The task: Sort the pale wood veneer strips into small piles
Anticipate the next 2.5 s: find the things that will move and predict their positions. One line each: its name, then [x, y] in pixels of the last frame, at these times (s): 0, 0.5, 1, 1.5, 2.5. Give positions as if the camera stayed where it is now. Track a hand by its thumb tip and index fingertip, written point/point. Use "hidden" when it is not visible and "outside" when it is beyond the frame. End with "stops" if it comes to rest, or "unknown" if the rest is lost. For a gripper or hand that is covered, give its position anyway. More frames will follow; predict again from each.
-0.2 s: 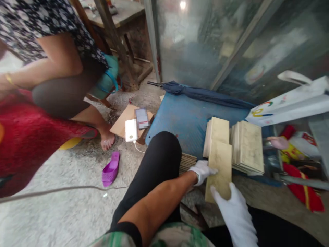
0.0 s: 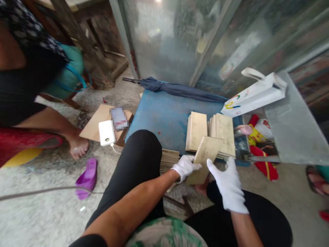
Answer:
pale wood veneer strip: [204, 160] [216, 175] [213, 189] [204, 194] [192, 176]
left hand: [203, 167]/[204, 163] [207, 184]/[209, 185] [199, 196]/[204, 195] [185, 210]/[183, 199] [182, 199]/[180, 189]
right hand: [209, 161]/[224, 156] [221, 162]/[241, 161] unknown

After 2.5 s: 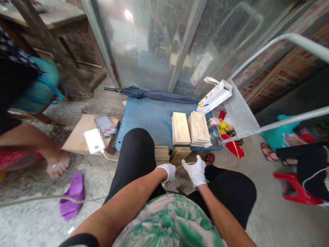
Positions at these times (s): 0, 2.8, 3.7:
pale wood veneer strip: [181, 128] [186, 144] [196, 159]
left hand: [175, 181]/[172, 176] [179, 147]/[181, 150] [192, 166]/[191, 165]
right hand: [184, 161]/[199, 156] [181, 157]/[192, 152] [198, 146]/[211, 143]

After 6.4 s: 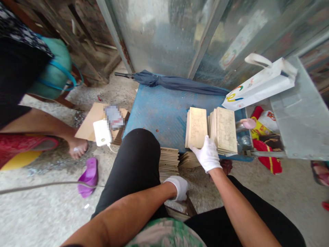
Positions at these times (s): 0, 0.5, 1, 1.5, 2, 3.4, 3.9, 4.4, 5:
pale wood veneer strip: [198, 127] [198, 127] [196, 127] [194, 161] [201, 175] [196, 169] [200, 165] hidden hidden
left hand: [186, 201]/[183, 193] [187, 201]/[184, 193] [190, 187]/[188, 186] [197, 161]/[196, 160] [204, 180]/[201, 173] [192, 173]/[190, 165] [194, 172]/[193, 163] [192, 164]/[191, 158] [190, 163]/[191, 160]
right hand: [191, 145]/[207, 136] [187, 142]/[207, 135] [188, 144]/[205, 140] [190, 179]/[208, 172] [209, 167]/[215, 162] [202, 166]/[199, 167] [210, 163]/[211, 161] [206, 148]/[212, 145] [186, 140]/[206, 133]

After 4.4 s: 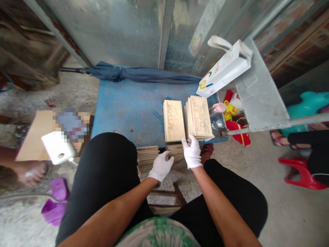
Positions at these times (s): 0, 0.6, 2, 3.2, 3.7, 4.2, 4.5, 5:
pale wood veneer strip: [175, 121] [175, 121] [189, 169] [180, 162] [181, 161] [182, 158] hidden hidden
left hand: [172, 158]/[172, 152] [171, 158]/[172, 154] [185, 168]/[185, 163] [175, 165]/[176, 163] [176, 168]/[178, 162] [176, 164]/[177, 159] [173, 159]/[175, 154] [172, 159]/[175, 155]
right hand: [184, 140]/[190, 136] [164, 135]/[183, 125] [200, 156]/[203, 151] [186, 163]/[186, 162] [187, 162]/[186, 162] unknown

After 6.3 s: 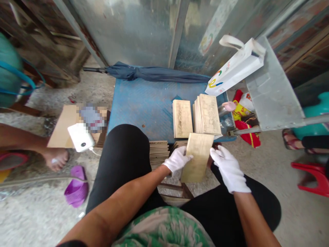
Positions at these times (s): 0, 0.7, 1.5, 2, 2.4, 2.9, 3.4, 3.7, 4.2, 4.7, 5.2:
pale wood veneer strip: [197, 158] [191, 163] [187, 160] [189, 155] hidden hidden hidden hidden hidden hidden hidden
pale wood veneer strip with dark streaks: [183, 118] [183, 118] [183, 118] [183, 118] [183, 118] [183, 118] [183, 116] [187, 126] [192, 149] [203, 164] [191, 165]
left hand: [195, 157]/[194, 153] [184, 168]/[189, 165] [185, 162]/[186, 161] [186, 159]/[187, 156] [182, 150]/[184, 147] [178, 148]/[180, 145] [178, 139]/[178, 139] [178, 130]/[183, 132] [190, 144]/[189, 144] [194, 171]/[196, 169] [182, 168]/[186, 167]
right hand: [213, 149]/[217, 145] [199, 162]/[199, 164] [192, 158]/[192, 160] [195, 157]/[194, 154] [195, 141]/[200, 137] [172, 134]/[191, 125] [176, 133]/[193, 122] [184, 140]/[200, 126] [193, 162]/[206, 153] [215, 159]/[215, 155] [196, 167]/[194, 165]

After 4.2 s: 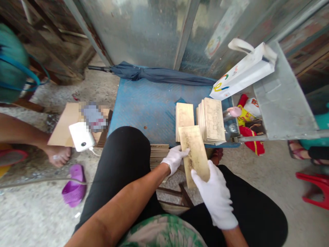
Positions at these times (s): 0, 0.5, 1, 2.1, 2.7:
pale wood veneer strip with dark streaks: [194, 155] [206, 171] [193, 171] hidden hidden
left hand: [193, 150]/[192, 149] [196, 178]/[198, 176] [183, 174]/[187, 173] [189, 164]/[190, 165] [177, 149]/[178, 148]
right hand: [196, 170]/[210, 161] [220, 169]/[219, 163] [198, 174]/[196, 171] [190, 145]/[200, 139] [175, 137]/[194, 128]

